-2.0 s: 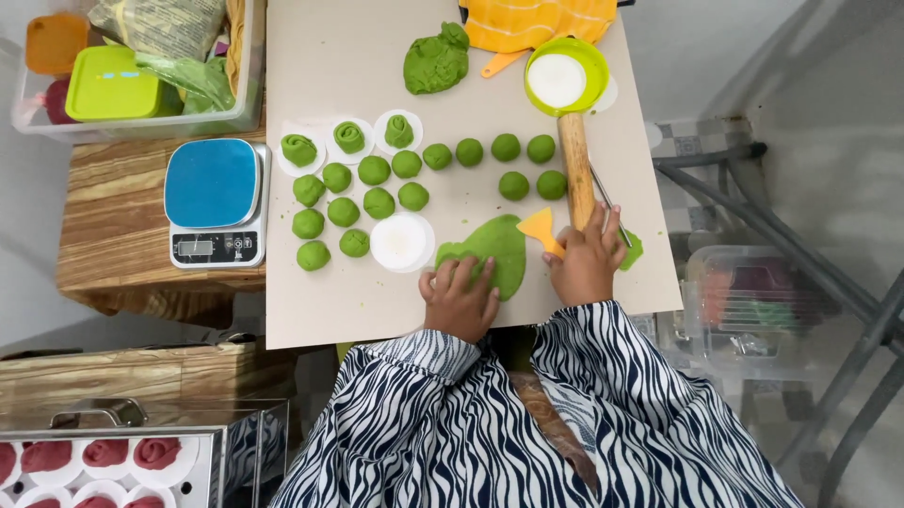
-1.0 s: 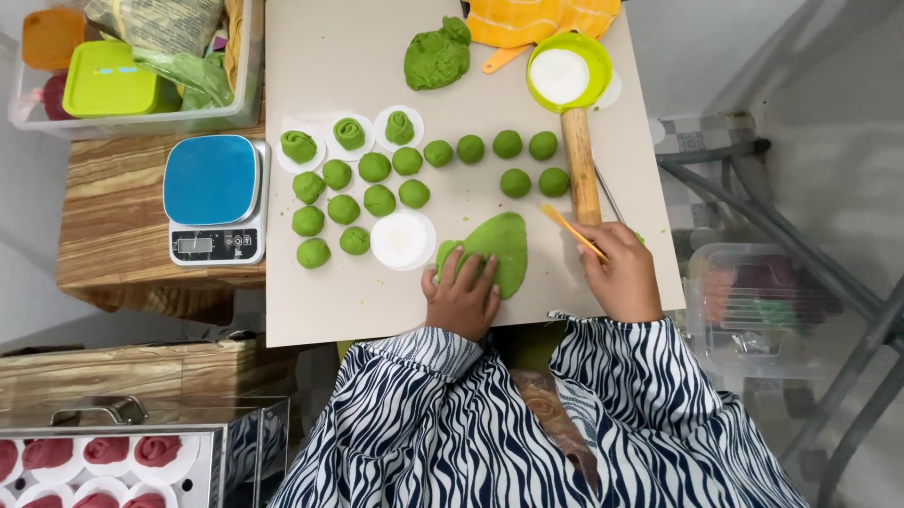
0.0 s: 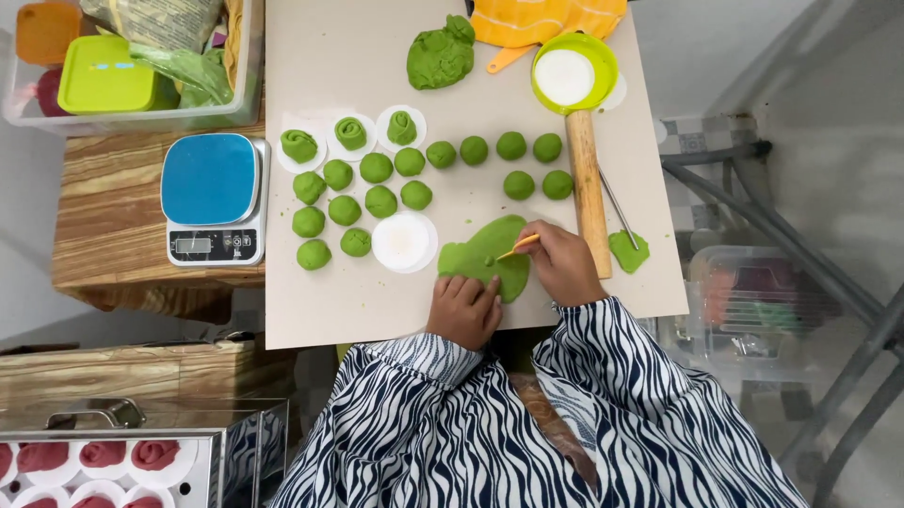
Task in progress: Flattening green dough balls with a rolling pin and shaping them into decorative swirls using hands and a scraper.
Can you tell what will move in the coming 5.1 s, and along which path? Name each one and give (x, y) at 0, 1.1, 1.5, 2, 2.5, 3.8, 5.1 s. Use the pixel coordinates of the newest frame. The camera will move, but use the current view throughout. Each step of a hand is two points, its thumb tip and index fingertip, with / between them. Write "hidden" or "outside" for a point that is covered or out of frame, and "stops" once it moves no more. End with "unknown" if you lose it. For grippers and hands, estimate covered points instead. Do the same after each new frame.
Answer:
orange plastic scraper: (523, 244) (514, 245) (516, 245) (554, 239) (528, 243) (457, 260) (497, 228)
left hand: (498, 297)/(498, 280) (496, 296)/(499, 279) (496, 296)/(499, 281) (494, 297)/(496, 285) (486, 311)/(488, 293) (491, 309)/(484, 303) (485, 309)/(484, 293)
right hand: (522, 238)/(519, 244) (517, 240)/(513, 242) (519, 239)/(519, 248) (554, 233)/(562, 237) (528, 239)/(539, 240) (458, 254)/(465, 260) (498, 223)/(502, 211)

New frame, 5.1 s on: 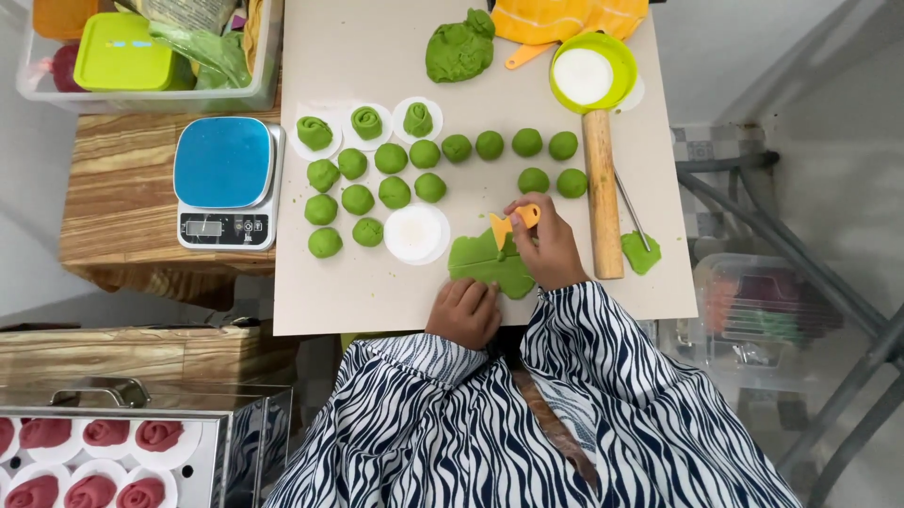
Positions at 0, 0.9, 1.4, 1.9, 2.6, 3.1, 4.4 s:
orange plastic scraper: (513, 222) (501, 203) (532, 205) (538, 286) (527, 276) (519, 273) (565, 250)
right hand: (515, 216)/(519, 204) (503, 194)/(503, 186) (537, 202)/(546, 192) (543, 282)/(548, 273) (526, 270)/(532, 261) (519, 265)/(523, 260) (557, 278)/(548, 270)

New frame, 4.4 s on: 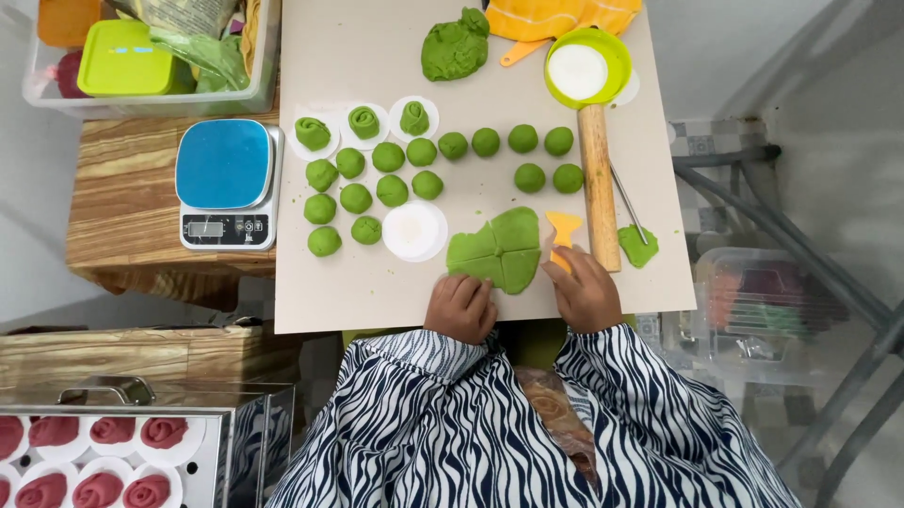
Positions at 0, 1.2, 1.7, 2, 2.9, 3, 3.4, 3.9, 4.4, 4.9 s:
left hand: (489, 297)/(490, 283) (450, 264)/(449, 248) (448, 261)/(445, 247) (462, 257)/(460, 251) (469, 253)/(466, 252) (471, 252)/(467, 250) (480, 253)/(475, 251) (486, 259)/(481, 255) (472, 258)/(482, 254) (485, 269)/(481, 247)
right hand: (553, 272)/(544, 265) (459, 248)/(456, 236) (457, 241)/(465, 242) (483, 229)/(470, 235) (495, 237)/(484, 233) (493, 236)/(488, 234) (505, 229)/(498, 237) (511, 252)/(503, 249) (511, 258)/(500, 250) (500, 291)/(498, 244)

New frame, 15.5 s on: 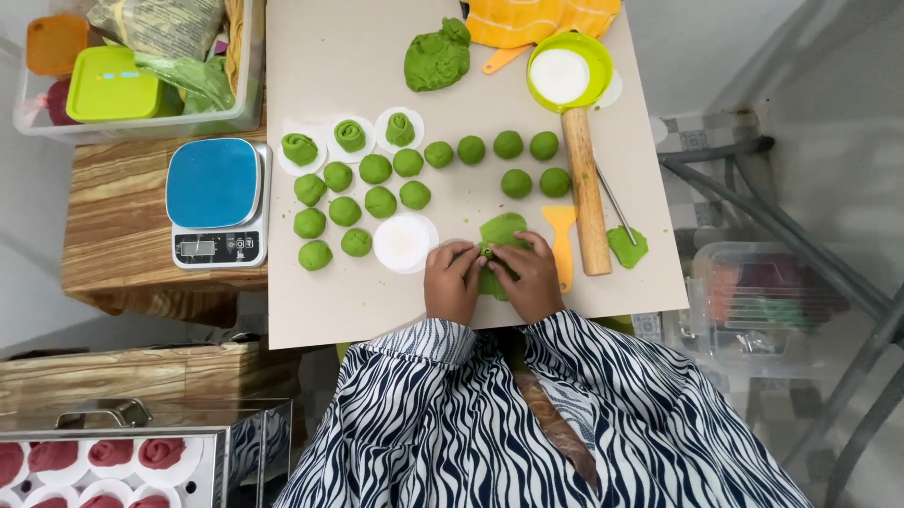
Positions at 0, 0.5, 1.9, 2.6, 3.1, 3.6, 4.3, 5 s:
thin metal rod: (614, 202) (611, 196) (617, 175) (504, 244) (503, 245) (505, 242) (510, 237) (516, 230)
left hand: (482, 258)/(480, 247) (482, 257)/(479, 248) (483, 257)/(478, 248) (479, 255)/(477, 248) (486, 255)/(482, 231) (488, 258)/(481, 229) (490, 254)/(482, 225) (494, 248)/(489, 213)
right hand: (490, 262)/(491, 246) (609, 220)/(609, 213) (632, 208)/(636, 209) (547, 263)/(530, 253) (539, 261)/(524, 249) (541, 254)/(526, 249) (544, 248)/(531, 241) (546, 244)/(534, 228)

